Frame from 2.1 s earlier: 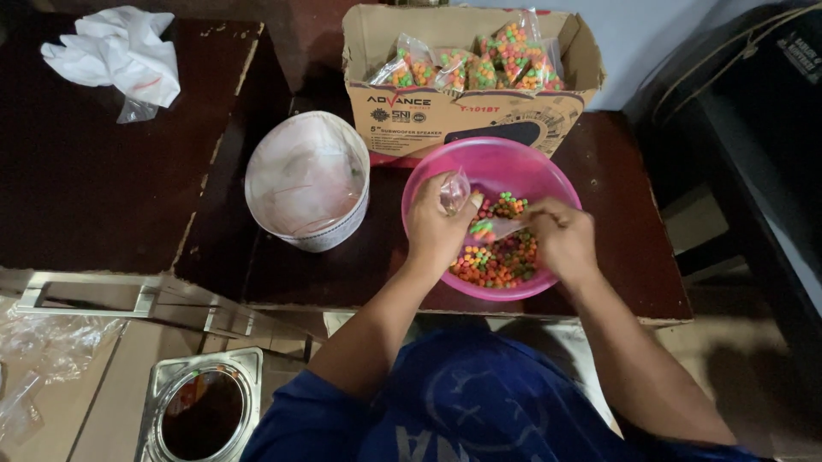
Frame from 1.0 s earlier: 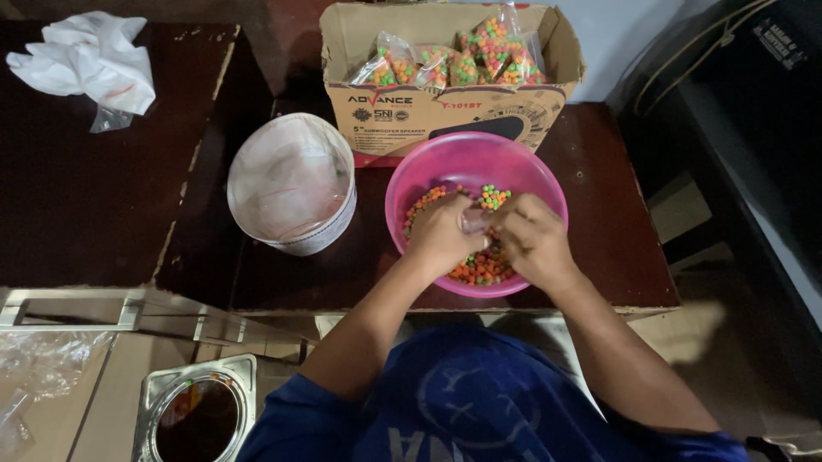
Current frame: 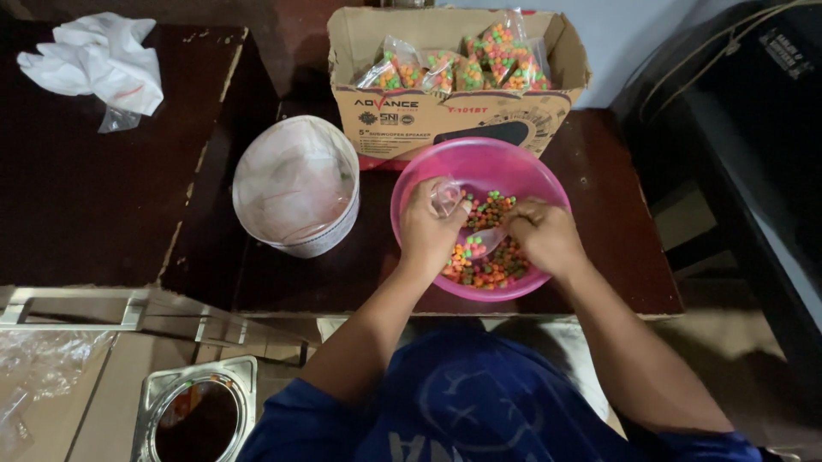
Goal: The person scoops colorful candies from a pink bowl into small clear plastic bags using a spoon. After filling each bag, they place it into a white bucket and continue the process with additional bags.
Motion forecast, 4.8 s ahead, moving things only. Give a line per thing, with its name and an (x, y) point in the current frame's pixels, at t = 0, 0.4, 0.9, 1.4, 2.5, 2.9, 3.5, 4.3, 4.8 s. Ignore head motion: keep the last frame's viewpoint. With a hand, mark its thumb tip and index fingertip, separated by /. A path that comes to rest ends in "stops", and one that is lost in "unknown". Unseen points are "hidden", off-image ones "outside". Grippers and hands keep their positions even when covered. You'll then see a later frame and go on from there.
clear plastic spoon: (488, 240) (508, 207) (488, 220) (513, 193) (512, 215) (511, 196) (494, 264) (517, 206) (489, 227)
small clear plastic candy bag: (446, 200) (462, 212) (476, 221) (456, 200) (480, 221) (467, 209) (458, 205) (468, 208) (482, 231)
left hand: (470, 206)/(449, 183) (471, 210)/(462, 200) (490, 243)/(478, 209) (483, 216)/(459, 188) (484, 221)/(471, 210) (487, 220)/(467, 198) (483, 214)/(459, 186) (486, 224)/(469, 203) (495, 238)/(483, 217)
right hand: (514, 223)/(502, 225) (537, 206)/(524, 206) (506, 222)/(494, 224) (541, 207)/(533, 203) (540, 215)/(529, 213) (535, 207)/(531, 206) (506, 253)/(513, 251) (547, 209)/(535, 205) (506, 227)/(507, 238)

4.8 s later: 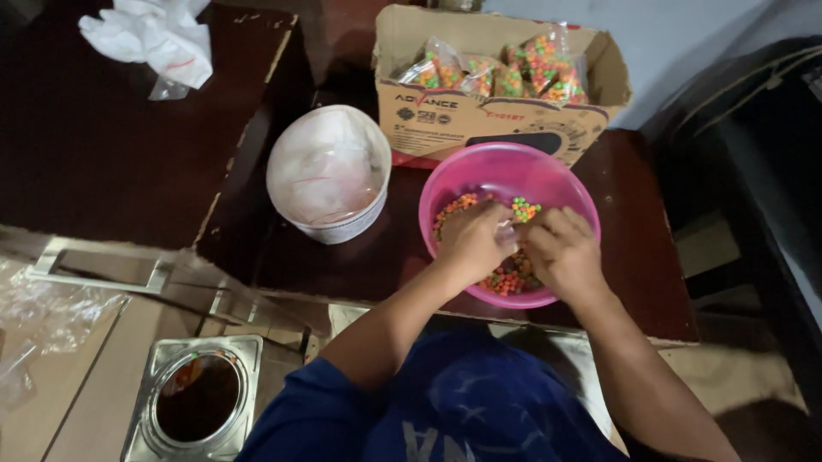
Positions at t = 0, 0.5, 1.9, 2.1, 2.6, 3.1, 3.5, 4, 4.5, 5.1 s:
clear plastic spoon: (514, 231) (524, 220) (519, 220) (534, 204) (499, 264) (515, 244) (534, 217) (543, 195) (494, 249) (536, 204)
small clear plastic candy bag: (505, 235) (505, 223) (500, 225) (490, 218) (479, 204) (478, 202) (497, 220) (490, 202) (479, 185) (490, 203)
left hand: (517, 243)/(507, 221) (519, 242)/(509, 212) (509, 237)/(493, 215) (507, 231)/(490, 206) (503, 212)/(482, 187) (502, 212)/(484, 186) (504, 228)/(492, 206) (498, 223)/(492, 205) (495, 199)/(482, 176) (496, 227)/(492, 195)
right hand: (530, 233)/(530, 244) (557, 222)/(546, 221) (550, 227)/(545, 230) (563, 218)/(555, 216) (518, 262)/(519, 261) (546, 233)/(531, 230) (570, 221)/(556, 215) (575, 202)/(565, 198) (504, 244)/(495, 241) (569, 205)/(561, 205)

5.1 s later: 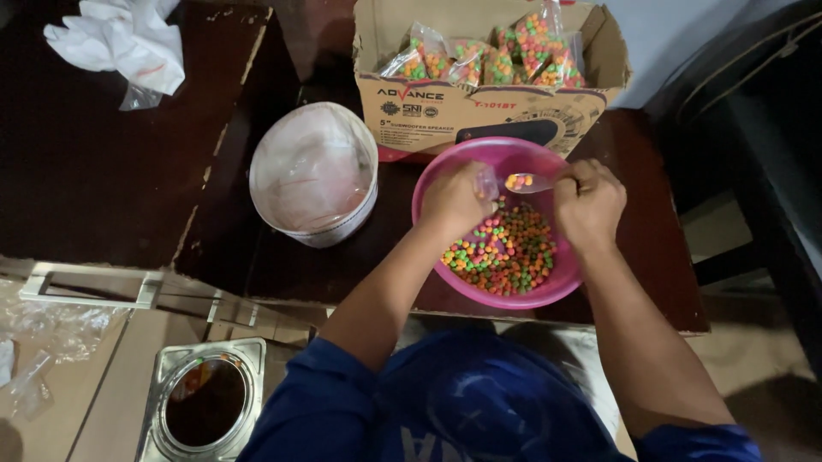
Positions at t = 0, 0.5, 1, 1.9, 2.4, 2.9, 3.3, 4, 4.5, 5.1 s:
clear plastic spoon: (533, 184) (507, 198) (485, 220) (528, 186) (515, 193) (496, 244) (515, 219) (520, 183) (501, 250) (527, 186)
small clear plastic candy bag: (485, 185) (497, 201) (472, 183) (491, 196) (475, 169) (477, 172) (487, 185) (484, 182) (481, 178) (494, 201)
left hand: (493, 209)/(487, 176) (500, 226)/(497, 191) (485, 165)/(470, 143) (492, 215)/(489, 188) (490, 185)/(476, 165) (495, 190)/(479, 166) (493, 204)/(490, 182) (499, 207)/(487, 182) (498, 199)/(485, 179) (501, 228)/(496, 200)
right hand: (567, 182)/(559, 183) (524, 195)/(519, 203) (517, 220)/(509, 218) (562, 185)/(551, 184) (540, 196)/(540, 193) (514, 238)/(508, 239) (541, 198)/(532, 204) (551, 187)/(545, 185) (519, 233)/(513, 232) (561, 186)/(548, 182)

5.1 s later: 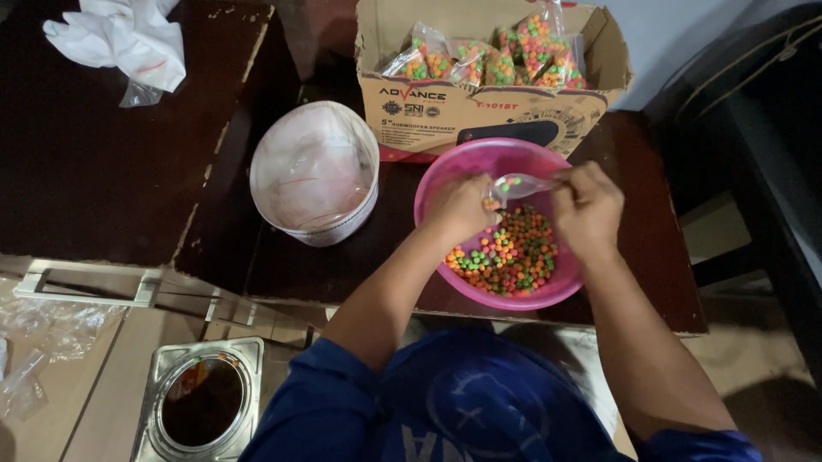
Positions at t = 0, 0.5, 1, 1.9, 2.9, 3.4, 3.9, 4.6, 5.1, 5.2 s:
clear plastic spoon: (527, 186) (516, 187) (506, 256) (529, 187) (502, 260) (509, 229) (522, 189) (516, 210) (509, 253) (509, 246)
small clear plastic candy bag: (493, 200) (490, 195) (480, 172) (493, 199) (474, 169) (476, 171) (494, 197) (482, 177) stops
left hand: (500, 228)/(495, 199) (503, 216)/(498, 192) (493, 191)/(483, 176) (495, 214)/(495, 184) (501, 180)/(488, 159) (497, 192)/(488, 168) (500, 220)/(494, 194) (497, 197)/(484, 177) (499, 198)/(486, 184) (499, 200)/(486, 184)
right hand: (561, 186)/(548, 182) (557, 189)/(540, 190) (516, 245)/(510, 243) (569, 186)/(556, 182) (508, 246)/(498, 248) (535, 210)/(521, 211) (558, 188)/(544, 182) (538, 204)/(542, 198) (523, 231)/(518, 235) (529, 224)/(520, 226)

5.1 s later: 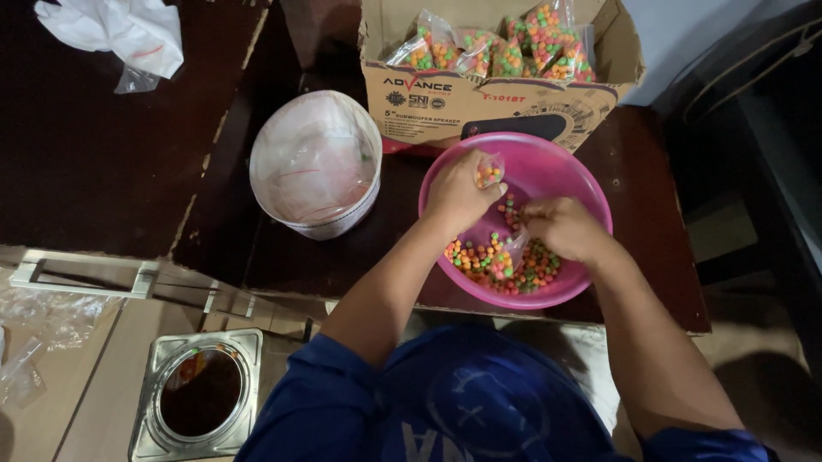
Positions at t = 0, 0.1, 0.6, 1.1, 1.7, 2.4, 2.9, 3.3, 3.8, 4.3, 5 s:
clear plastic spoon: (512, 249) (513, 242) (533, 184) (552, 175) (505, 257) (528, 196) (524, 190) (524, 212) hidden hidden hidden
small clear plastic candy bag: (488, 172) (488, 173) (502, 194) (496, 179) (488, 169) (496, 186) (499, 193) (496, 183) (508, 199) (505, 219) (510, 205)
left hand: (504, 194)/(491, 179) (504, 196)/(491, 179) (501, 210)/(496, 187) (512, 210)/(503, 177) (506, 195)/(499, 163) (501, 213)/(498, 186) (510, 218)/(504, 182) (510, 210)/(506, 175) (514, 225)/(519, 187) (513, 214)/(516, 196) (518, 223)/(519, 185)
right hand: (527, 228)/(522, 231) (534, 221)/(524, 222) (573, 183)/(560, 179) (588, 182)/(579, 179) (515, 240)/(501, 246) (571, 190)/(553, 185) (560, 192)/(546, 197) (549, 198)/(549, 194) (531, 200)/(531, 196) (521, 204)/(523, 199) (530, 200)/(531, 198)

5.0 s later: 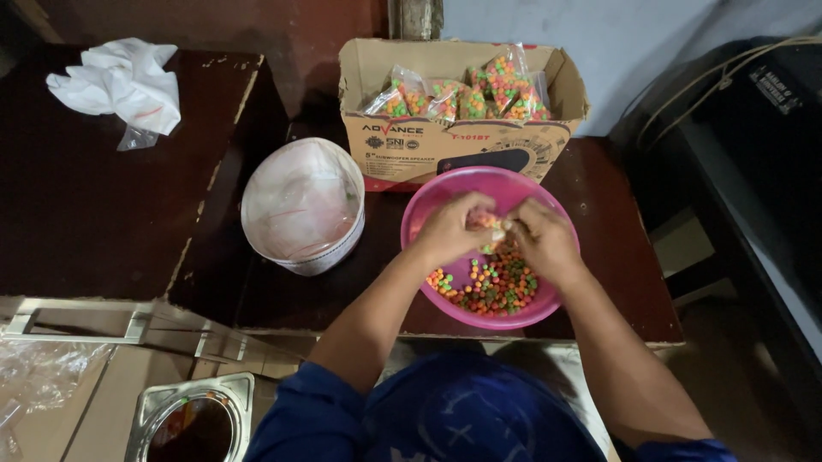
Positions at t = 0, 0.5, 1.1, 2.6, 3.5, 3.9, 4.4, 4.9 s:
small clear plastic candy bag: (487, 230) (486, 246) (487, 241) (490, 234) (488, 237) (490, 232) (483, 212) (397, 90)
left hand: (495, 246)/(493, 211) (492, 241)/(493, 228) (482, 238)/(487, 230) (479, 224)/(480, 219) (484, 229)/(486, 228) (480, 226)/(483, 219) (468, 193)/(469, 188) (378, 56)/(378, 51)
right hand: (505, 224)/(506, 222) (495, 231)/(498, 238) (498, 231)/(499, 227) (508, 218)/(513, 219) (503, 225)/(508, 223) (506, 218)/(510, 217) (513, 207)/(514, 201) (515, 208)/(519, 219)

